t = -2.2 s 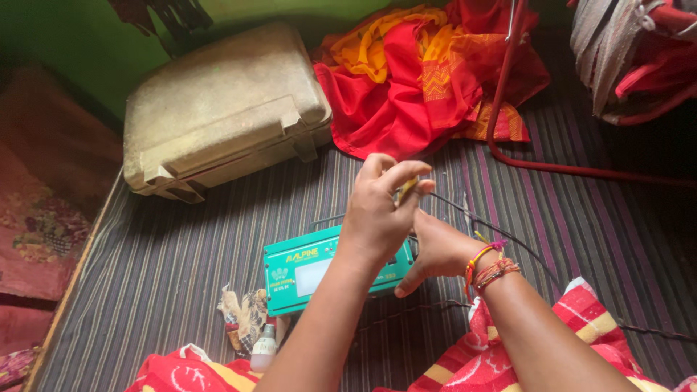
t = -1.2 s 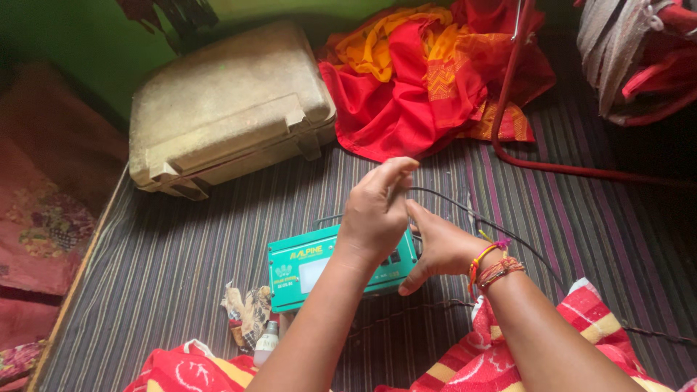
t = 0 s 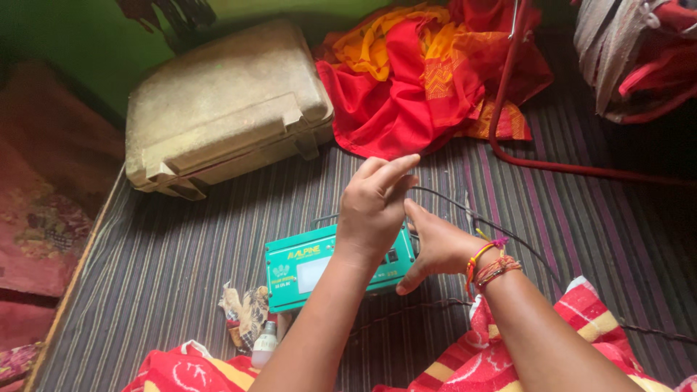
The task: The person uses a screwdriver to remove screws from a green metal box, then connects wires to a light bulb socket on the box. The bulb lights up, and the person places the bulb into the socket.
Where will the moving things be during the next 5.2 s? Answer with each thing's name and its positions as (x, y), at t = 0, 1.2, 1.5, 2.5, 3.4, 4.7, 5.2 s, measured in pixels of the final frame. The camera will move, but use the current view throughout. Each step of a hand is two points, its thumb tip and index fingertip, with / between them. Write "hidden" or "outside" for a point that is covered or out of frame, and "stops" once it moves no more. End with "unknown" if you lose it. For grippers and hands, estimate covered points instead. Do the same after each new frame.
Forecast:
small yellow screwdriver: hidden (391, 191) (396, 193) (391, 197) hidden hidden (226, 219)
left hand: (410, 181)/(415, 156) (391, 173)/(394, 165) (393, 188)/(405, 164) (393, 182)/(404, 158) (382, 202)/(377, 198) (384, 207)/(387, 206) (240, 218)/(237, 228)
right hand: (400, 290)/(388, 202) (400, 288)/(392, 203) (400, 288)/(390, 205) (400, 291)/(393, 204) (399, 291)/(385, 203) (397, 291)/(379, 212) (388, 220)/(390, 214)

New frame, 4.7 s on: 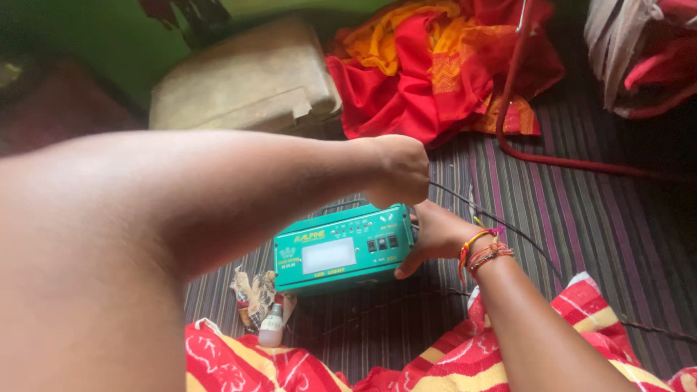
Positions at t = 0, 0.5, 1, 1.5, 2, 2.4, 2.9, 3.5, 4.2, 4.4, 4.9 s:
green metal LED light box: (343, 249) (349, 251) (344, 244) (336, 242) (349, 246) (343, 248) (345, 229) (360, 231) (327, 227) (326, 224) (341, 239)
left hand: (387, 194)/(390, 193) (247, 201)/(244, 211) (291, 229)/(291, 233) (283, 227)/(287, 235) (261, 238)/(308, 278) (267, 241)/(301, 282) (283, 245)/(298, 237) (306, 254)/(297, 227) (315, 294)/(255, 231) (315, 293)/(248, 235) (299, 248)/(280, 228)
right hand: (396, 276)/(382, 200) (391, 208)/(394, 203) (380, 206)/(391, 213) (374, 204)/(391, 205) (411, 187)/(407, 215) (413, 188)/(410, 210) (421, 190)/(416, 180) (433, 174)/(412, 202) (421, 180)/(407, 162) (420, 178)/(400, 162) (422, 169)/(401, 182)

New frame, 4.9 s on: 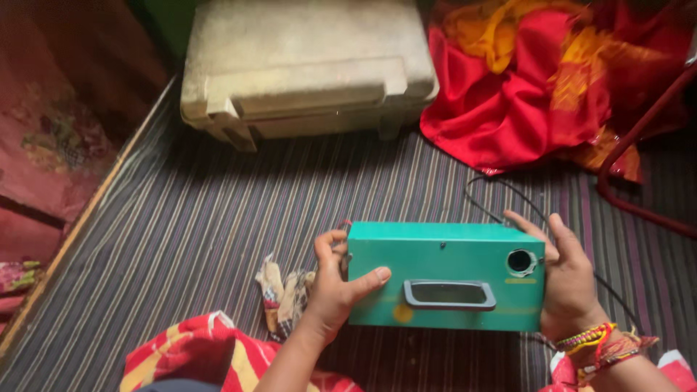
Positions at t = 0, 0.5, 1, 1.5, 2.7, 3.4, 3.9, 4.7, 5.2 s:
green metal LED light box: (445, 275) (446, 248) (460, 233) stops
small yellow screwdriver: hidden hidden hidden hidden (418, 357) (363, 299) (328, 263) (402, 338) (410, 338)
twisted red and black wire: (474, 357) (474, 357) (474, 357) (474, 357) (439, 328) (424, 284) (440, 232) (488, 279) (479, 284)
left hand: (385, 271)/(346, 232) (359, 248)/(362, 233) (362, 255)/(372, 224) (363, 268)/(364, 262) (460, 383)/(436, 314) (356, 267)/(360, 255) (346, 250)/(344, 246) (424, 324)/(407, 326) (424, 338)/(405, 333)
right hand: (558, 215)/(502, 215) (525, 221)/(500, 220) (564, 209)/(533, 184) (567, 248)/(553, 250) (454, 321)/(444, 320) (465, 306)/(484, 306) (535, 219)/(528, 236) (558, 194)/(550, 214) (528, 210)/(526, 219)

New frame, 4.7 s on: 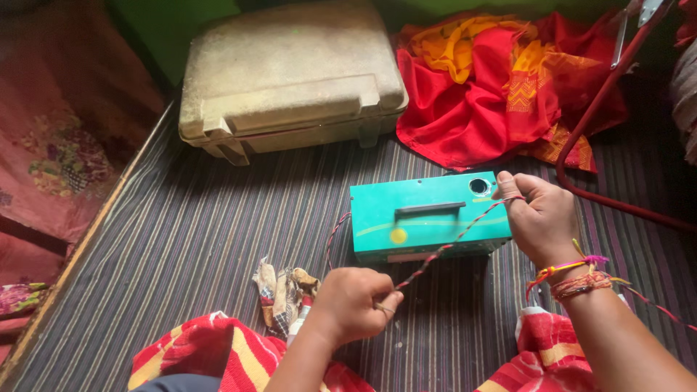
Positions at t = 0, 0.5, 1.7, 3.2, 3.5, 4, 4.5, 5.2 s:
small yellow screwdriver: (381, 309) (390, 314) (362, 299) (359, 307) (363, 357) (381, 330) (382, 328) (404, 343)
twisted red and black wire: (446, 247) (442, 255) (429, 298) (394, 320) (393, 363) (403, 338) (398, 335) (410, 328)
left hand: (399, 296)/(385, 299) (402, 313)/(386, 310) (367, 305)/(363, 298) (358, 317)/(358, 317) (367, 350)/(369, 343) (393, 336)/(392, 330) (391, 327)/(380, 332) (392, 333)/(398, 329)
right hand: (501, 175)/(499, 194) (479, 191)/(481, 200) (493, 303)/(491, 302) (439, 317)/(436, 304) (418, 351)/(415, 337) (412, 330)/(413, 327) (401, 326)/(408, 329) (415, 305)/(423, 320)

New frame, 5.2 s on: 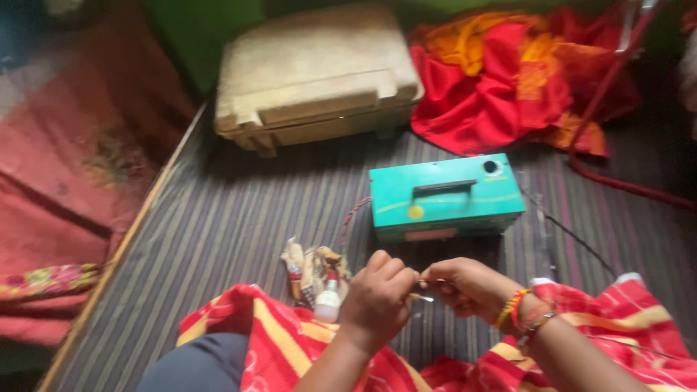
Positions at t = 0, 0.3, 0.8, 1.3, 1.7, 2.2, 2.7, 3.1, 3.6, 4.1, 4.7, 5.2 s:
small yellow screwdriver: (417, 297) (413, 289) (389, 284) (350, 259) (319, 239) (355, 252) (347, 249) (353, 257) (363, 264) (367, 267) (375, 271) (378, 273)
twisted red and black wire: (421, 282) (423, 283) (417, 274) (417, 227) (412, 216) (458, 196) (452, 183) (442, 265) (446, 288) (444, 287) (448, 289) (450, 287)
left hand: (406, 289)/(411, 285) (409, 286)/(416, 284) (400, 278)/(393, 281) (372, 252)/(369, 256) (333, 225)/(328, 228) (364, 241)/(360, 236) (350, 242)/(356, 216) (355, 259)/(366, 253) (364, 269)/(373, 266) (369, 270)/(378, 268) (376, 274)/(384, 273) (378, 276)/(386, 276)
right hand: (427, 273)/(434, 286) (423, 283)/(433, 288) (432, 269)/(447, 281) (469, 214)/(475, 224) (491, 213)/(494, 213) (560, 162)/(552, 169) (560, 182)/(549, 172) (553, 286)/(545, 291) (482, 242)/(499, 205) (476, 234)/(499, 221) stops

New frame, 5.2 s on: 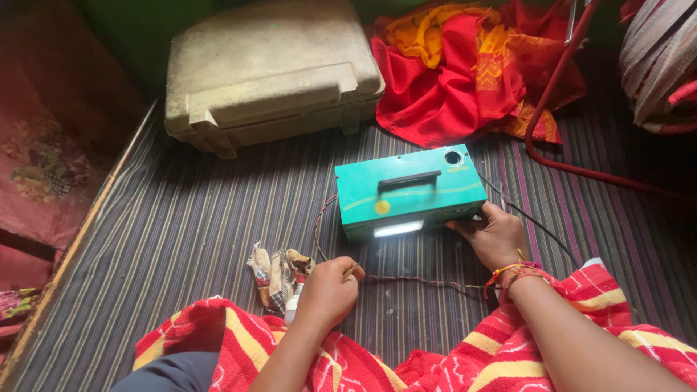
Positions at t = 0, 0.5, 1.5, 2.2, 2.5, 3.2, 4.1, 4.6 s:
green metal LED light box: (409, 192) (409, 192) (409, 192) (409, 192) (409, 192) (411, 190) (350, 182) (349, 180)
small yellow screwdriver: (350, 271) (350, 274) (355, 275) (354, 276) (354, 276) (343, 264) (291, 242) (295, 242)
twisted red and black wire: (423, 280) (422, 277) (421, 275) (420, 275) (420, 275) (411, 272) (364, 251) (364, 251)
left hand: (351, 275)/(359, 274) (352, 276)/(360, 276) (354, 279)/(363, 278) (353, 278)/(363, 277) (354, 278)/(363, 277) (346, 264)/(353, 258) (308, 252)/(288, 224) (310, 251)/(284, 222)
right hand: (449, 221)/(463, 209) (447, 222)/(474, 213) (448, 223)/(465, 210) (443, 217)/(465, 207) (443, 219)/(473, 206) (445, 222)/(471, 206) (394, 219)/(413, 197) (386, 219)/(411, 199)

